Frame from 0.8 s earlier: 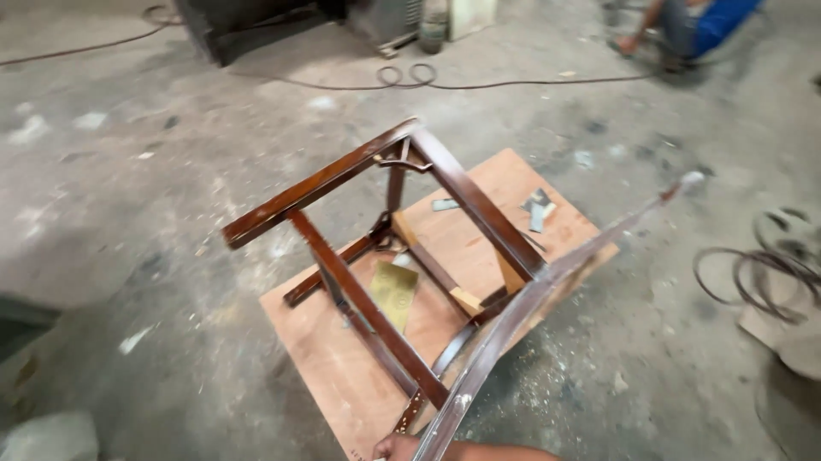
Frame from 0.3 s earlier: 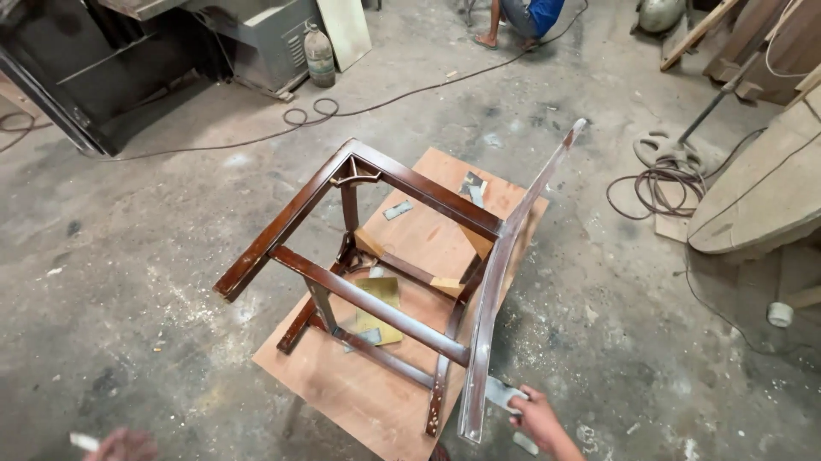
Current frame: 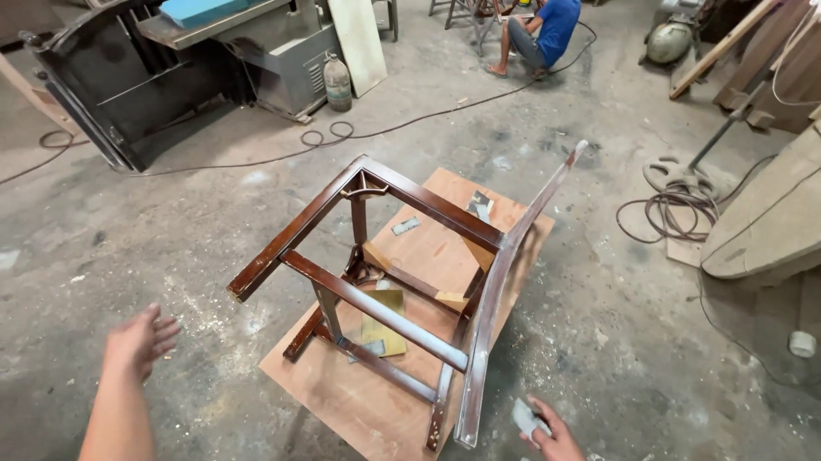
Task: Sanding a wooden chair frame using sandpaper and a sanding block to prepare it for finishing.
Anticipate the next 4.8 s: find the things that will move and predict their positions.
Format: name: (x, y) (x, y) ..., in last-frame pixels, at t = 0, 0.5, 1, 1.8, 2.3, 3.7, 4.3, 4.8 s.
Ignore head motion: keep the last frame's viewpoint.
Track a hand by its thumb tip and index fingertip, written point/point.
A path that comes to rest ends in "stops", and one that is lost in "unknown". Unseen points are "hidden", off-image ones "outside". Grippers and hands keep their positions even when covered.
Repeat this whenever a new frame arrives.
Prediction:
folded gray sandpaper: (529, 419) (485, 404) (471, 373) (476, 346) (484, 332) (496, 304) (501, 305) (504, 260)
left hand: (157, 307)/(162, 315) (245, 243)/(235, 269) (266, 237)/(257, 263) (266, 239)/(259, 266) (266, 239)/(258, 268) (264, 240)/(256, 270) (263, 238)/(255, 271) (268, 243)/(258, 264)
right hand: (535, 427)/(532, 397) (479, 430)/(494, 383) (442, 387)/(477, 353) (449, 371)/(474, 336) (467, 365)/(475, 329) (497, 332)/(479, 313) (499, 323)/(483, 297) (507, 285)/(497, 268)

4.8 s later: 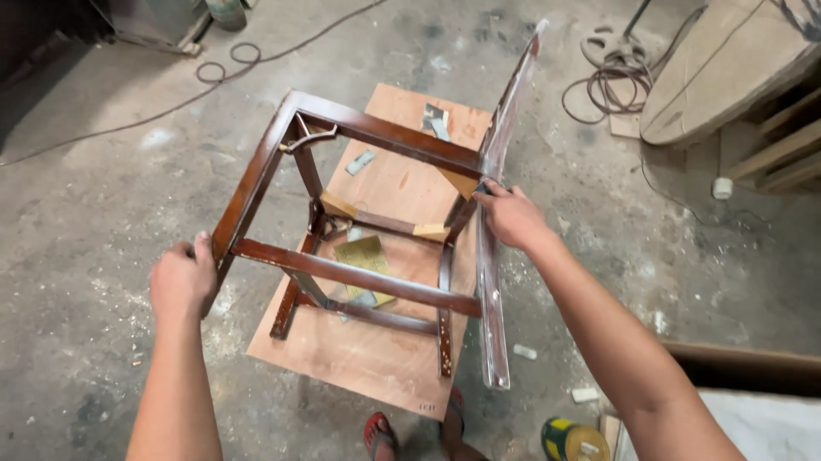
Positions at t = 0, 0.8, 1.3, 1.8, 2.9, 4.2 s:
folded gray sandpaper: (486, 188) (508, 378) (499, 353) (487, 319) (491, 298) (493, 317)
right hand: (495, 216)/(480, 199) (507, 415)/(489, 377) (505, 390)/(499, 343) (464, 347)/(488, 296) (456, 335)/(490, 279) (460, 353)/(493, 292)

